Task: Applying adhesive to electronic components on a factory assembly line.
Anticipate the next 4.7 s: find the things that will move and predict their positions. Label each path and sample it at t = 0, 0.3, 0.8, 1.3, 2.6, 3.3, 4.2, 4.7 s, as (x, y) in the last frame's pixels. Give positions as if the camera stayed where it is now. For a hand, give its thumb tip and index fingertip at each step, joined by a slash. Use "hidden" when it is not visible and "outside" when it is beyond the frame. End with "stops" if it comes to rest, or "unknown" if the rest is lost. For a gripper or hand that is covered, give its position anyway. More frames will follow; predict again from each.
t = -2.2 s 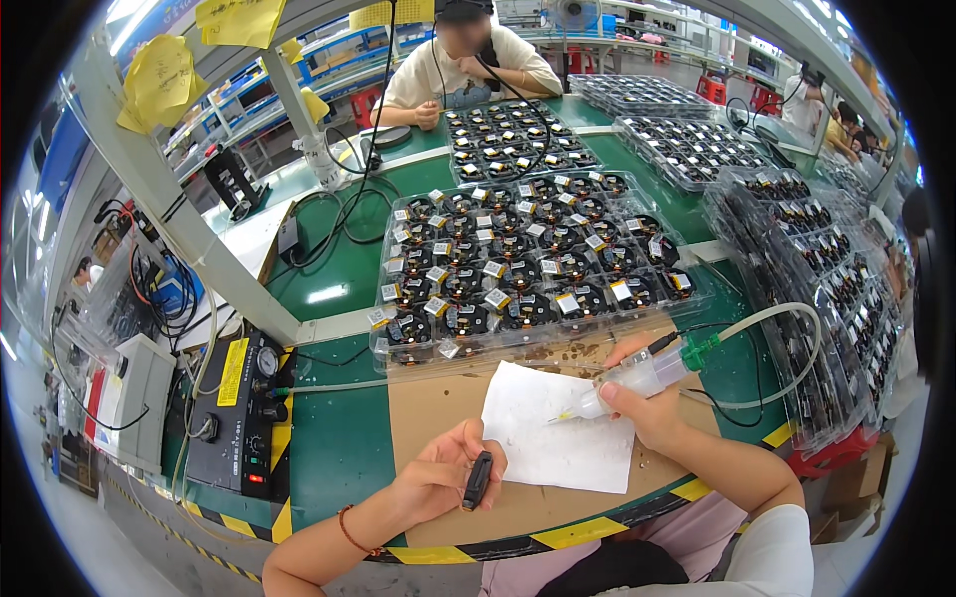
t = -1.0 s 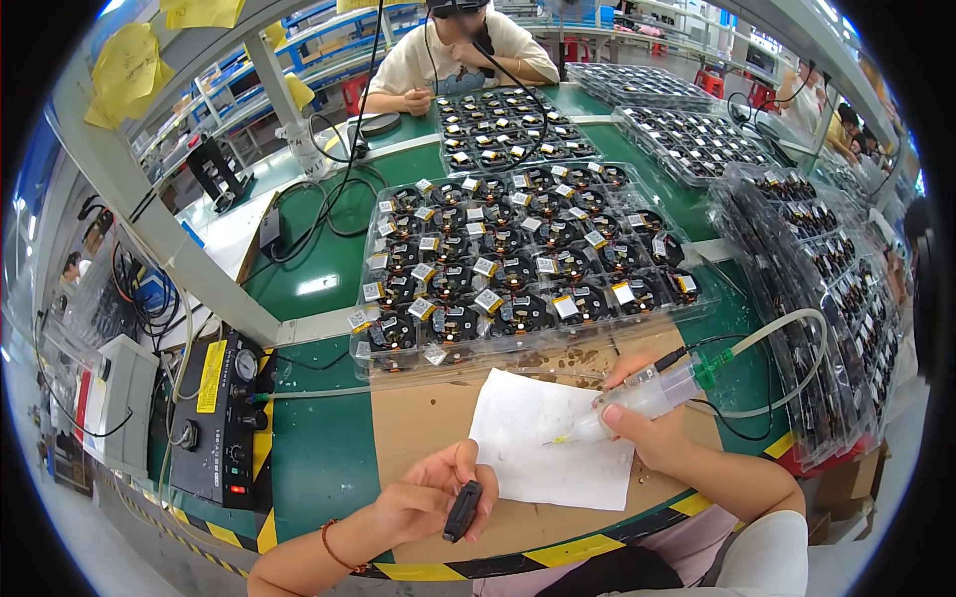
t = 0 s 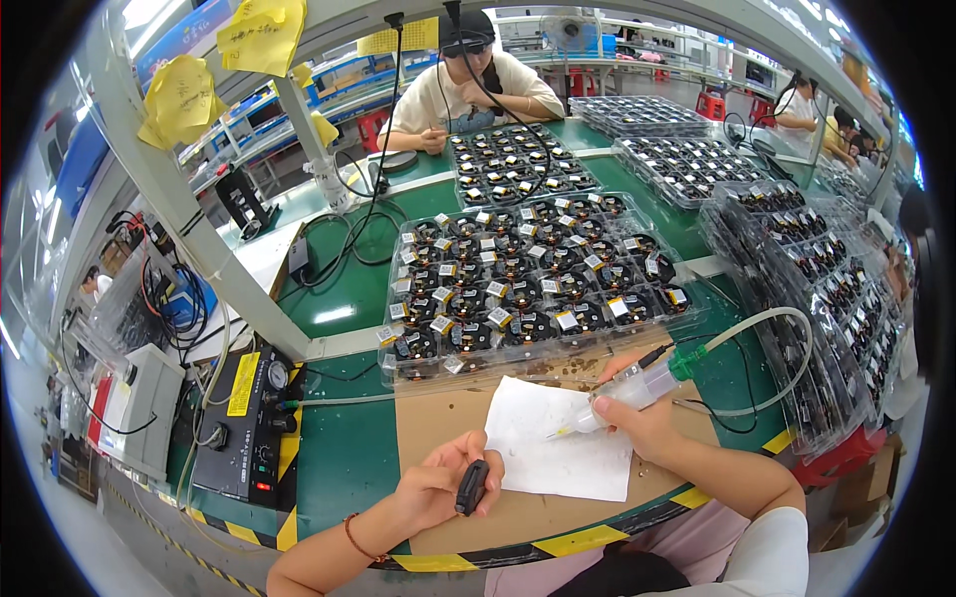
adhesive syringe with green cap: (635, 391) (635, 392) (634, 390) (635, 391) (636, 389) (638, 385) (715, 170) (759, 150)
round black electronic component: (472, 487) (470, 488) (461, 486) (458, 484) (458, 484) (425, 438) (256, 285) (146, 354)
left hand: (463, 482)/(475, 461) (458, 490)/(472, 461) (453, 488)/(469, 461) (455, 472)/(465, 463) (448, 470)/(470, 462) (415, 425)/(430, 414) (250, 282)/(258, 275) (146, 341)/(147, 343)
right hand: (594, 402)/(609, 378) (595, 403)/(608, 377) (594, 402)/(608, 378) (594, 402)/(609, 378) (595, 402)/(609, 377) (599, 395)/(613, 371) (735, 148)/(717, 141) (780, 136)/(759, 131)

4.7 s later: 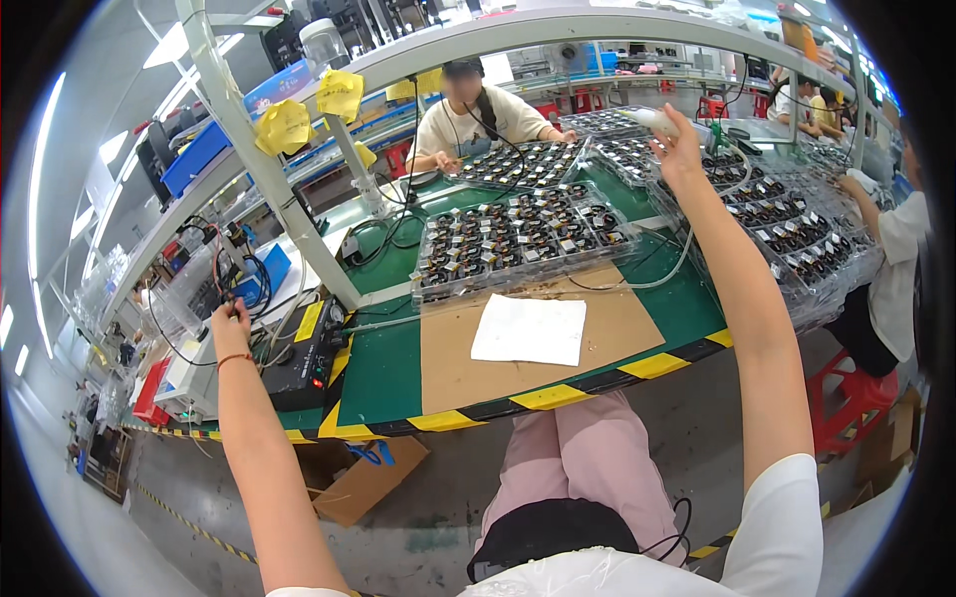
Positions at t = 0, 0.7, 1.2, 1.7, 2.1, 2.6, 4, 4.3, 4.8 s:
adhesive syringe with green cap: (659, 122) (687, 132) (715, 146) (738, 148) (734, 154) (723, 151) (576, 257) (549, 273) (540, 284)
round black electronic component: (232, 306) (198, 340) (180, 382) (145, 505) hidden hidden (430, 332) (477, 295) (477, 305)
left hand: (234, 295)/(234, 298) (196, 340)/(197, 334) (177, 381)/(177, 375) (150, 503)/(151, 501) (141, 530)/(140, 530) (159, 514)/(158, 514) (428, 354)/(437, 322) (478, 304)/(472, 285) (497, 316)/(478, 298)
right hand: (667, 107)/(661, 109) (695, 118)/(687, 123) (727, 131)/(714, 136) (752, 136)/(736, 138) (746, 142)/(729, 145) (733, 136)/(718, 139) (562, 245)/(559, 249) (530, 279)/(531, 273) (521, 294)/(524, 283)

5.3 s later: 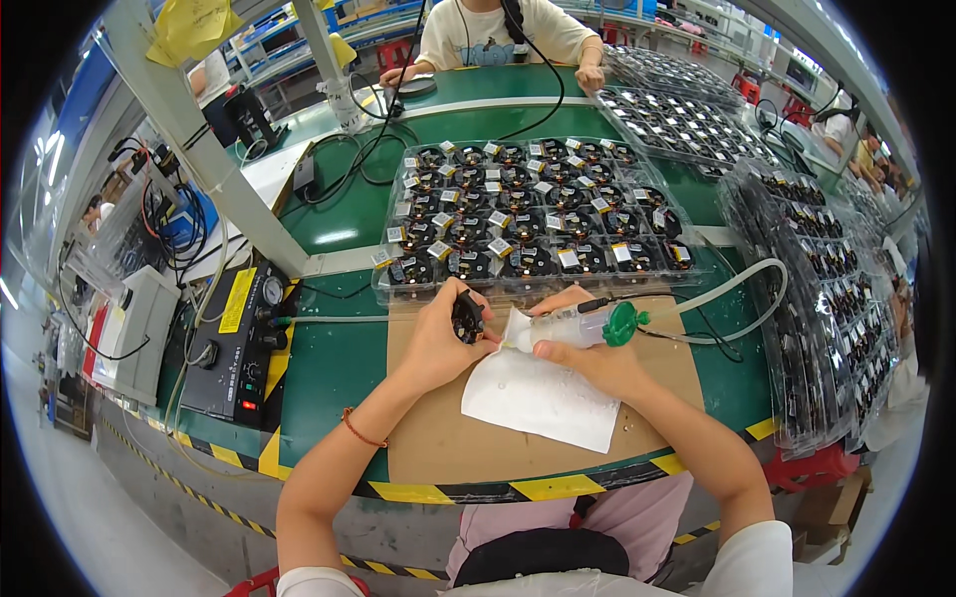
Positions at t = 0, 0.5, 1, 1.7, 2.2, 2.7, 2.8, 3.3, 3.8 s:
adhesive syringe with green cap: (571, 330) (567, 333) (604, 332) (593, 343) (586, 348) (580, 354) stops
round black electronic component: (466, 316) (472, 330) (484, 328) (467, 329) (462, 326) (463, 325) (463, 325) (467, 328) (467, 332)
right hand: (536, 354)/(543, 319) (536, 354)/(538, 322) (576, 338)/(575, 316) (564, 353)/(560, 328) (556, 365)/(552, 332) (547, 381)/(547, 340) stops

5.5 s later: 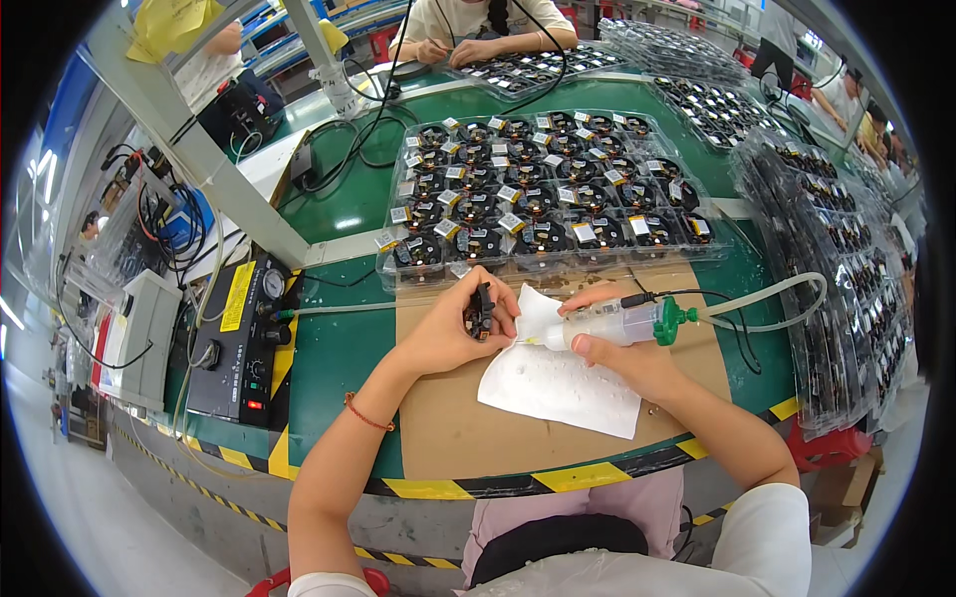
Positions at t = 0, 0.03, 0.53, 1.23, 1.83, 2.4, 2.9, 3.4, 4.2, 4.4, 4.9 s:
right hand: (576, 348)/(572, 312) (576, 348)/(572, 312) (574, 344)/(572, 307) (564, 367)/(562, 316) (569, 363)/(564, 313) (574, 356)/(565, 307) stops

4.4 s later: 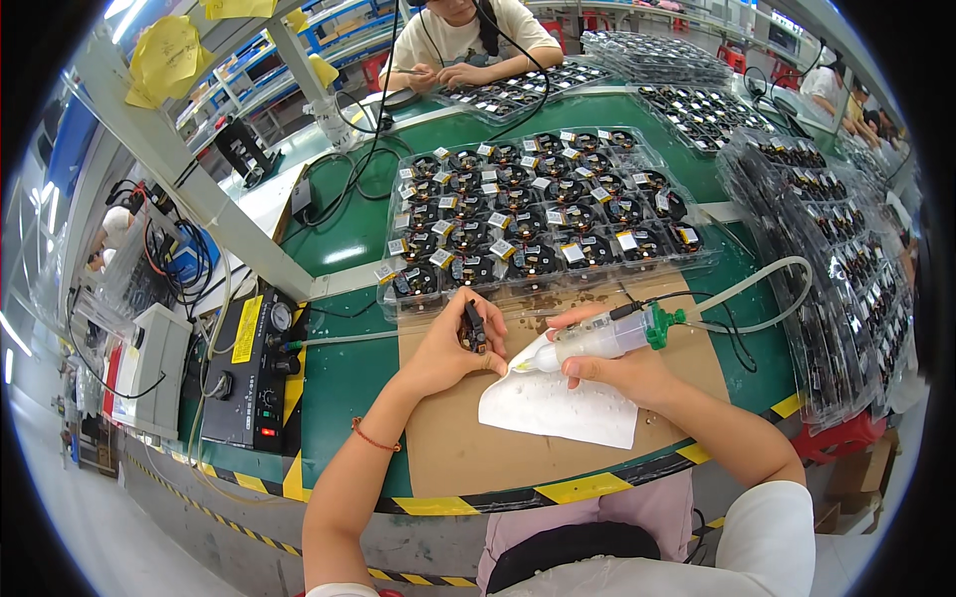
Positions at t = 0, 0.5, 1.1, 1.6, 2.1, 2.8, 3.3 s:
adhesive syringe with green cap: (599, 340) (599, 339) (601, 339) (601, 338) (598, 341) (659, 314) (686, 307)
round black electronic component: (472, 327) (473, 327) (473, 328) (473, 328) (465, 335) (454, 344) (444, 352)
white paper tissue: (557, 400) (557, 400) (558, 401) (556, 400) (559, 391) (563, 379) (563, 379)
right hand: (566, 372)/(555, 326) (566, 371)/(555, 327) (567, 370)/(556, 327) (565, 369)/(555, 326) (564, 374)/(554, 333) (626, 327)/(620, 298) (693, 327)/(694, 301)

